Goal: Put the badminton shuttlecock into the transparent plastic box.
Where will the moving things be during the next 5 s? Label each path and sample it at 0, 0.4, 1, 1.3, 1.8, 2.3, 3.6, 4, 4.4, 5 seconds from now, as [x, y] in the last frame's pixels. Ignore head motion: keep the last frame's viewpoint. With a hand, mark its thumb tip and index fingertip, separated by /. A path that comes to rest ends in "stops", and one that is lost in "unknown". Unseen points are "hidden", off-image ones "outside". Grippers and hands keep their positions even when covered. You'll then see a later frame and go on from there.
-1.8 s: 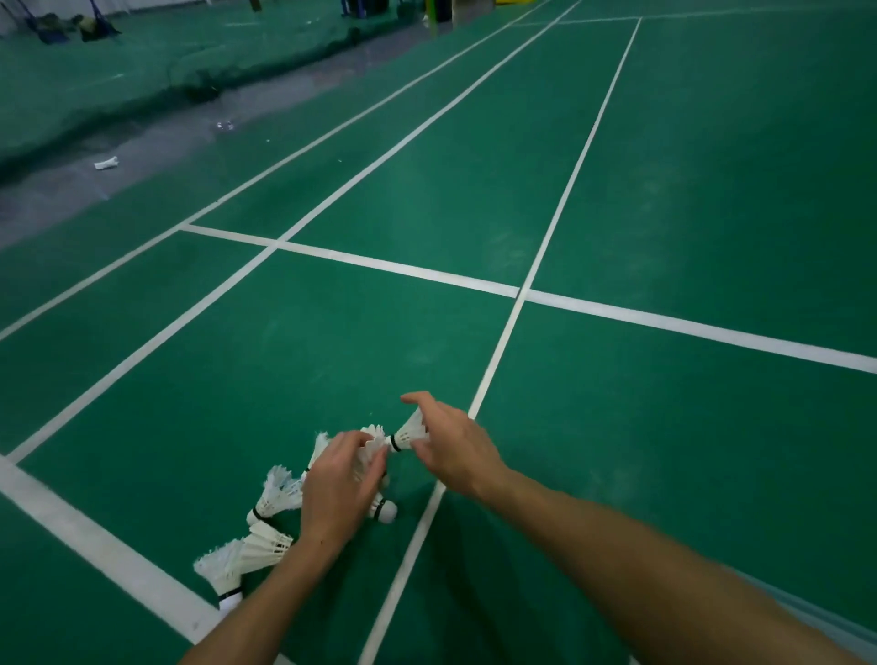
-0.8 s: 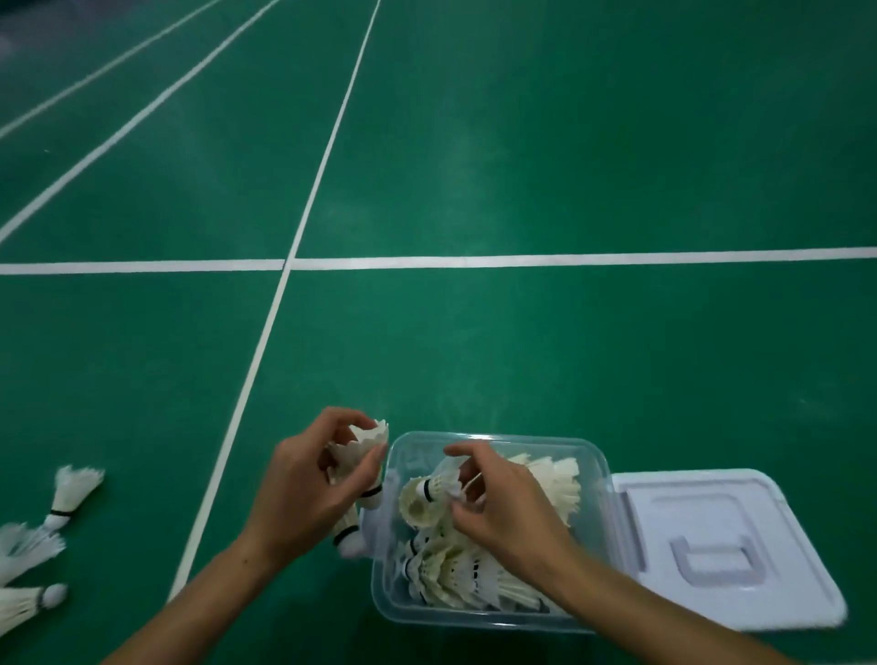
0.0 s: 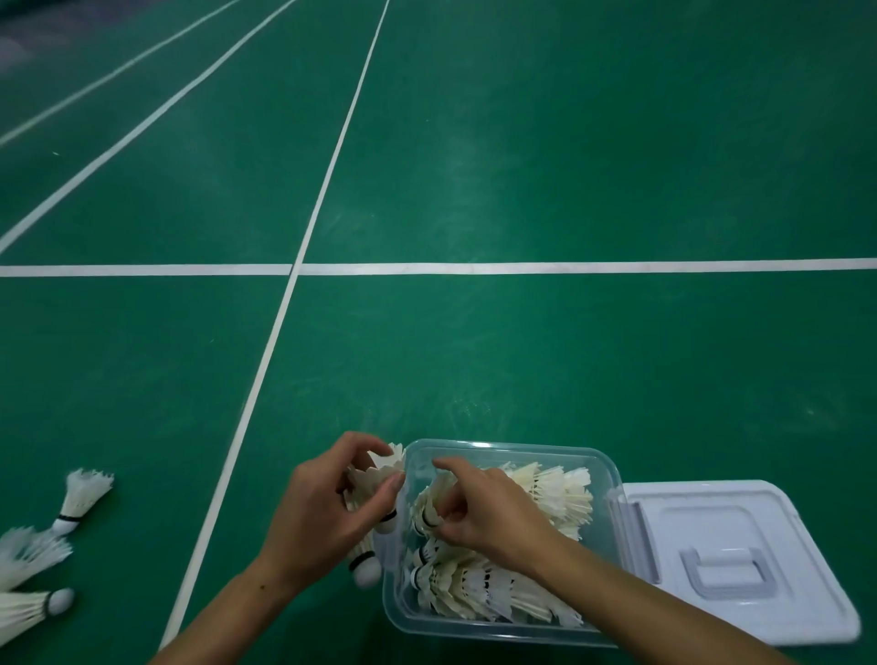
white feather shuttlecock: [381, 480] [421, 492] [497, 480] [472, 496] [462, 506] hidden hidden hidden hidden hidden
white feather shuttlecock: [360, 554] [379, 571] [378, 528] [368, 538] [373, 547] [438, 516] [484, 506] [481, 501] hidden hidden
left hand: [402, 482]/[387, 460] [442, 517]/[413, 499] [433, 493]/[425, 447] [417, 497]/[411, 457] [423, 506]/[419, 467] [489, 507]/[491, 423] [464, 544]/[459, 480] [469, 539]/[457, 478] [389, 484]/[367, 420] [7, 587]/outside
right hand: [432, 525]/[427, 450] [452, 509]/[459, 430] [498, 503]/[509, 432] [463, 519]/[476, 450] [447, 535]/[465, 460] [459, 510]/[447, 456] [463, 535]/[476, 464] [459, 545]/[473, 450] [417, 518]/[429, 427] [28, 556]/[66, 480]

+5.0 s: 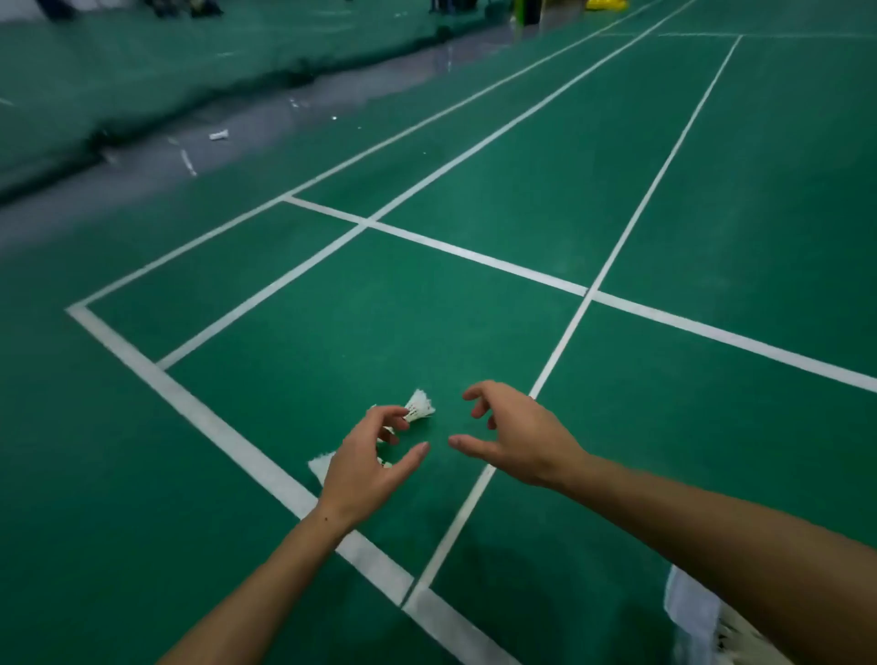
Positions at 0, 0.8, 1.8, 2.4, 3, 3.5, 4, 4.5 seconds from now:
white feather shuttlecock: [417, 407] [401, 421] [786, 505] outside [849, 637] hidden hidden hidden
white feather shuttlecock: [376, 432] [375, 436] [525, 475] [796, 602] [846, 621] outside outside outside
white feather shuttlecock: hidden hidden [510, 525] [741, 647] [736, 662] outside [838, 656] outside
left hand: [425, 449]/[407, 418] [400, 457]/[375, 440] [550, 472]/[515, 479] outside/[875, 579] outside/[839, 593] outside outside outside
right hand: [448, 437]/[465, 397] [423, 426]/[409, 404] [817, 501]/[803, 492] outside [851, 630]/[867, 637] outside outside outside

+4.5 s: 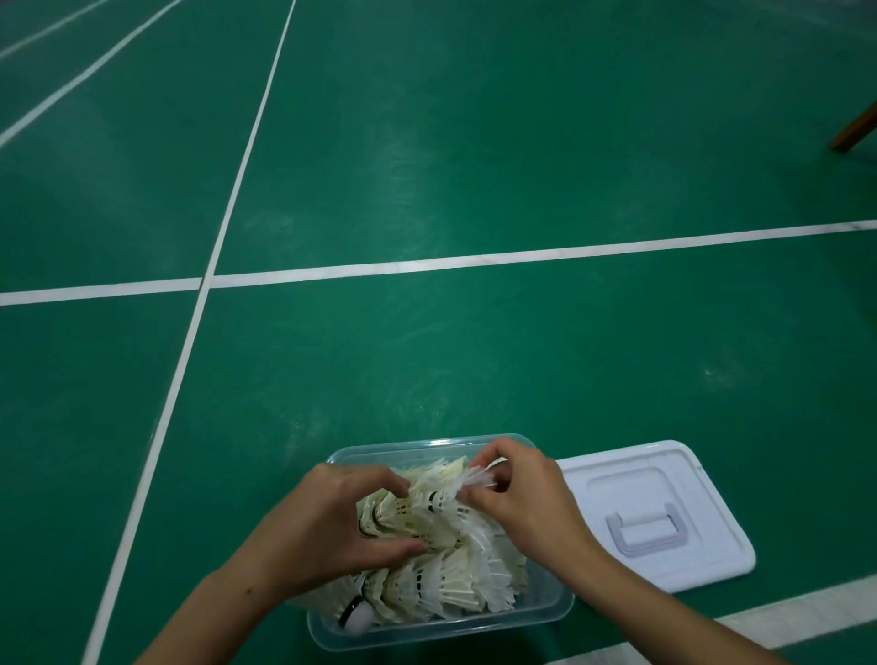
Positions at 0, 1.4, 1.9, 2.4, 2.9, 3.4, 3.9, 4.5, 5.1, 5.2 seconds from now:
white feather shuttlecock: [338, 603] [407, 565] [504, 470] [467, 495] [458, 494] hidden hidden hidden hidden hidden
white feather shuttlecock: hidden hidden hidden hidden hidden hidden hidden outside [273, 464] [371, 449]
left hand: [427, 552]/[413, 501] [450, 414]/[477, 430] [423, 476]/[417, 430] [469, 538]/[457, 470] [464, 526]/[464, 461] [427, 489]/[410, 410] outside outside [321, 482]/[300, 426] [409, 468]/[387, 416]
right hand: [453, 494]/[473, 474] [423, 530]/[403, 481] [509, 473]/[503, 413] [458, 529]/[480, 467] [462, 532]/[472, 466] [440, 500]/[450, 414] outside/[10, 481] outside [304, 467]/[317, 393] [389, 461]/[395, 402]

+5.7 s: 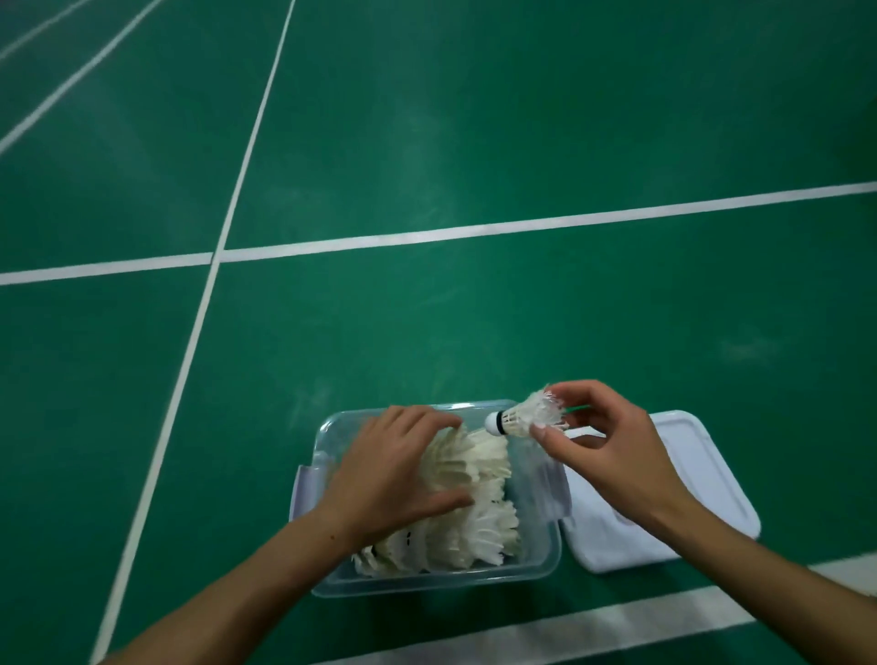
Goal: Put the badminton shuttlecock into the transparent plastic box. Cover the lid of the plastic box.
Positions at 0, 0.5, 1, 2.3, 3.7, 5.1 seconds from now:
white feather shuttlecock: [526, 415] [462, 446] [473, 439] hidden hidden hidden
white plastic box lid with handle: [660, 491] [660, 491] [660, 491] [641, 494] [427, 489] [429, 494]
left hand: [478, 496]/[461, 424] [462, 470]/[452, 418] [488, 463]/[454, 382] [647, 493]/[572, 418] [367, 505]/[336, 434] [350, 488]/[309, 476]
right hand: [537, 437]/[548, 403] [467, 467]/[477, 428] [476, 450]/[496, 395] [732, 493]/[733, 471] [541, 484]/[539, 447] [533, 493]/[567, 446]

